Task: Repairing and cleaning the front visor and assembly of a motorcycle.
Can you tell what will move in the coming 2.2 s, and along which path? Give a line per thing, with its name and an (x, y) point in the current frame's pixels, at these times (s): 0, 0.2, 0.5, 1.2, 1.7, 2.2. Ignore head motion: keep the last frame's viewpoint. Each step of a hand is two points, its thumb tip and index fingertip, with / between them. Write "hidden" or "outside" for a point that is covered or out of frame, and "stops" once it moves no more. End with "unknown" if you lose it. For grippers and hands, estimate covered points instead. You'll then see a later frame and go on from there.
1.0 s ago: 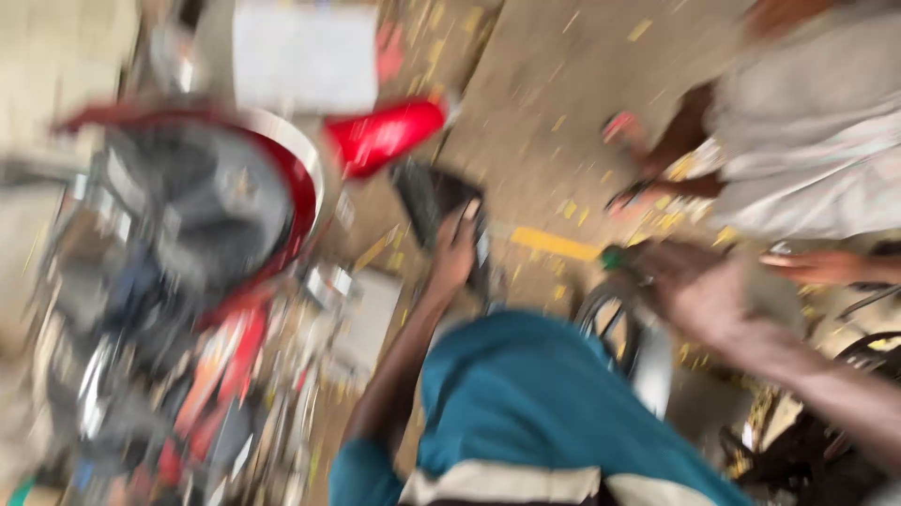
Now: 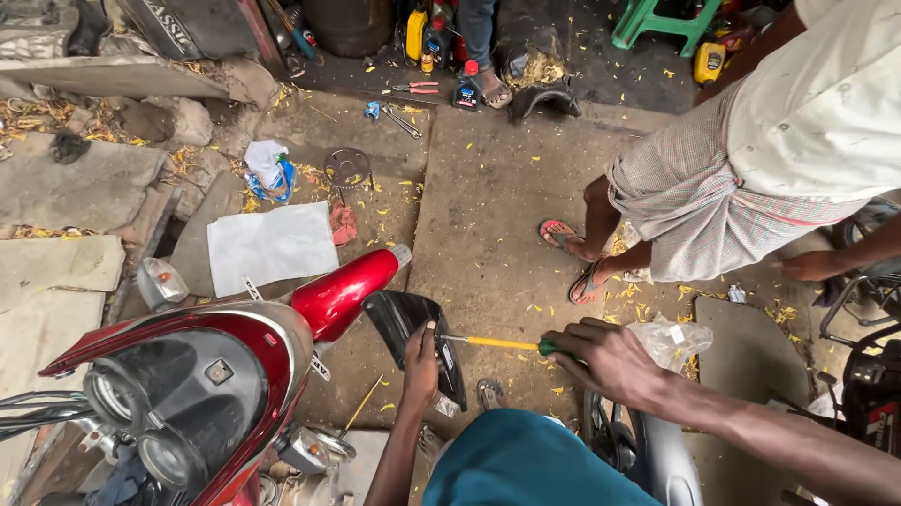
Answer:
black motorcycle visor: (415, 337) (418, 338) (412, 330) (431, 342) (439, 332) (442, 331)
left hand: (432, 328)/(441, 324) (426, 326)/(435, 322) (438, 326)/(429, 320) (428, 318)/(436, 332) (431, 313)/(439, 327) (438, 308)/(444, 326)
right hand: (557, 359)/(548, 339) (557, 354)/(544, 330) (556, 353)/(549, 333) (551, 359)/(528, 333) stops

